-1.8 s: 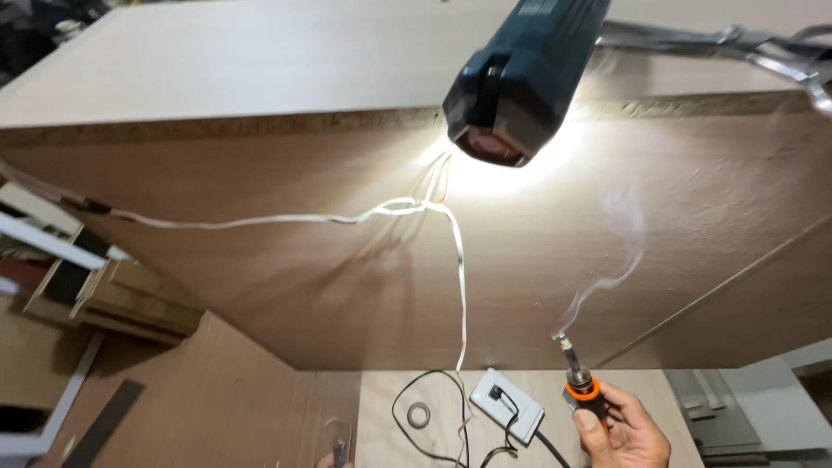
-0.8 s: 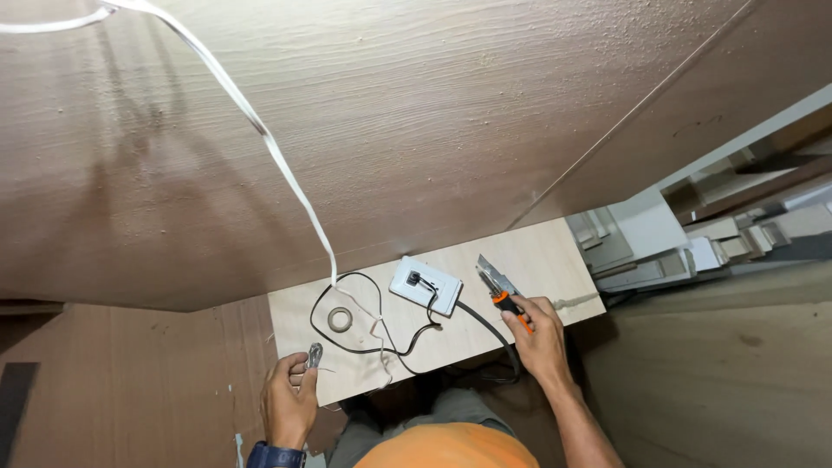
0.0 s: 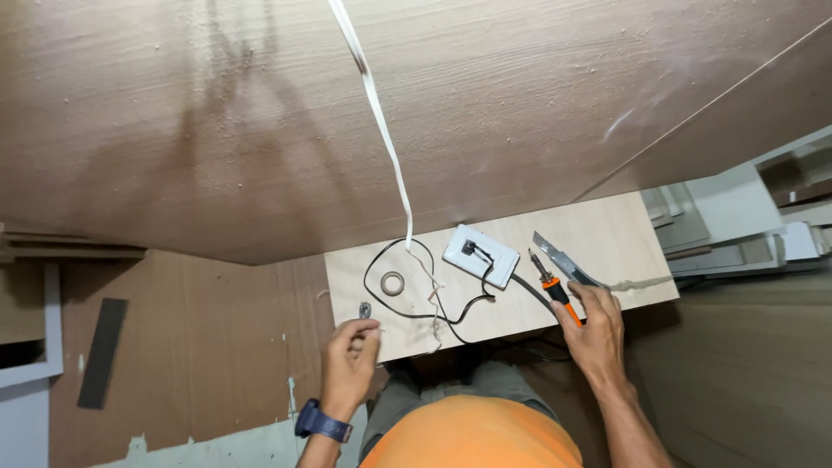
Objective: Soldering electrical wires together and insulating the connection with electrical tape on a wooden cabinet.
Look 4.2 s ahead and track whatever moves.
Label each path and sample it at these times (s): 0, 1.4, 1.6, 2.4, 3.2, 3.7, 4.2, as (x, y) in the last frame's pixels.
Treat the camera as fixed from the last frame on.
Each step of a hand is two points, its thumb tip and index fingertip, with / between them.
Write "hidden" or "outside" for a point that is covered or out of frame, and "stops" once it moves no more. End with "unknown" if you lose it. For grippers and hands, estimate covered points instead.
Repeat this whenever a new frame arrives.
orange and black soldering iron: (555, 290) (665, 460) (665, 460) (665, 460) (665, 460) hidden hidden
white electrical wire: (358, 58) outside outside (377, 17) (362, 5) (398, 10) outside
left hand: (375, 332)/(380, 327) (458, 349)/(451, 333) (463, 337)/(451, 329) (408, 248)/(429, 215) (467, 240)/(456, 215) (455, 133)/(459, 85) outside
right hand: (557, 305)/(571, 282) (469, 365)/(467, 361) (471, 359)/(479, 360) (487, 317)/(479, 307) unknown

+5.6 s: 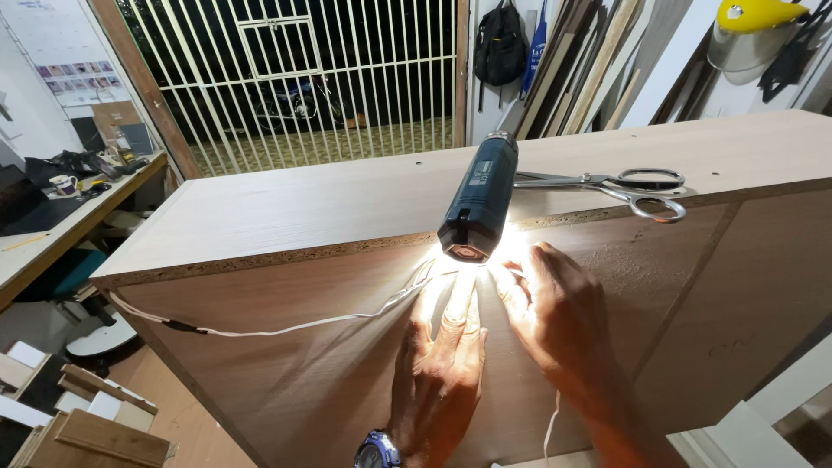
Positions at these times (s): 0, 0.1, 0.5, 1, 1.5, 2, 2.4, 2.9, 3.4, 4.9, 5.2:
white electrical wire: (484, 266) (484, 265) (485, 266) (478, 269) (460, 287) (462, 289) (455, 285) (460, 285) (478, 281) (473, 294) (466, 297)
left hand: (480, 323)/(469, 288) (480, 325)/(471, 291) (484, 334)/(479, 287) (467, 438)/outside (470, 312)/(479, 295) (476, 296)/(489, 298) (469, 298)/(483, 299) (374, 341)/(378, 328) (370, 298)/(376, 304) (384, 287)/(373, 300) (389, 287)/(376, 298)
right hand: (505, 268)/(514, 270) (504, 268)/(515, 270) (488, 277)/(510, 278) (500, 283)/(510, 279) (490, 306)/(502, 310) (495, 311)/(498, 314) (491, 313)/(493, 315) (499, 305)/(504, 304) (515, 285)/(523, 280) (506, 296)/(520, 300) (497, 327)/(504, 316)

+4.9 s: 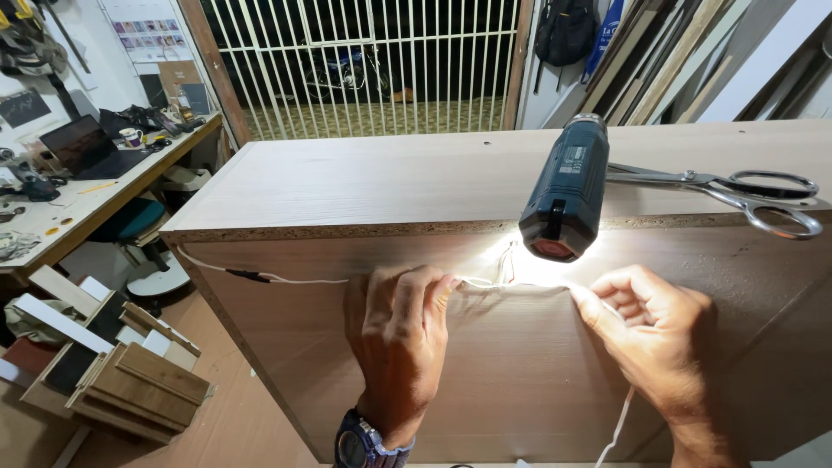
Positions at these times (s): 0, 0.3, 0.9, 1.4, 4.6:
white electrical wire: (533, 287) (524, 288) (512, 290) (499, 287) (499, 287)
left hand: (450, 270)/(438, 282) (454, 270)/(441, 280) (457, 292)/(452, 291) (441, 410)/(438, 404) unknown
right hand: (576, 294)/(591, 300) (558, 326)/(567, 315) (537, 352)/(549, 335) (580, 403)/(600, 367) outside

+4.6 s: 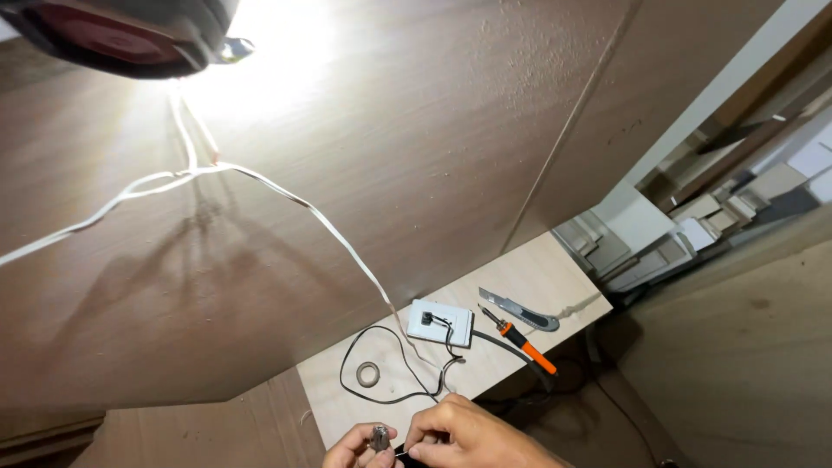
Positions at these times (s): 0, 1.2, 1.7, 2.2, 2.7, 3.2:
orange and black soldering iron: (516, 338) hidden (376, 267) (362, 239) (366, 240) (367, 250)
bundle of silver solder wire: (381, 441) (170, 387) (13, 413) (26, 365) (63, 348) (26, 374)

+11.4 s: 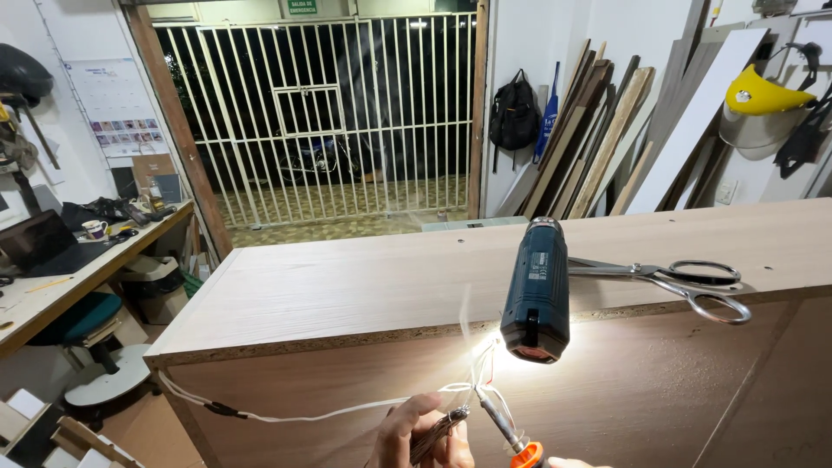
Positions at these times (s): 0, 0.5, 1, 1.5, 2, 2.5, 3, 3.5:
orange and black soldering iron: hidden hidden outside outside (567, 459) (527, 428) (600, 420) (577, 422)
bundle of silver solder wire: (441, 428) (441, 432) (437, 442) (420, 456) outside outside outside outside
white electrical wire: (487, 389) (487, 389) (487, 389) (487, 389) (487, 389) (489, 396) (509, 391) (496, 394)
left hand: (454, 429)/(439, 401) (457, 425)/(442, 403) (457, 437)/(435, 415) (442, 454)/(426, 432) outside/(405, 458) outside/(384, 465) outside outside

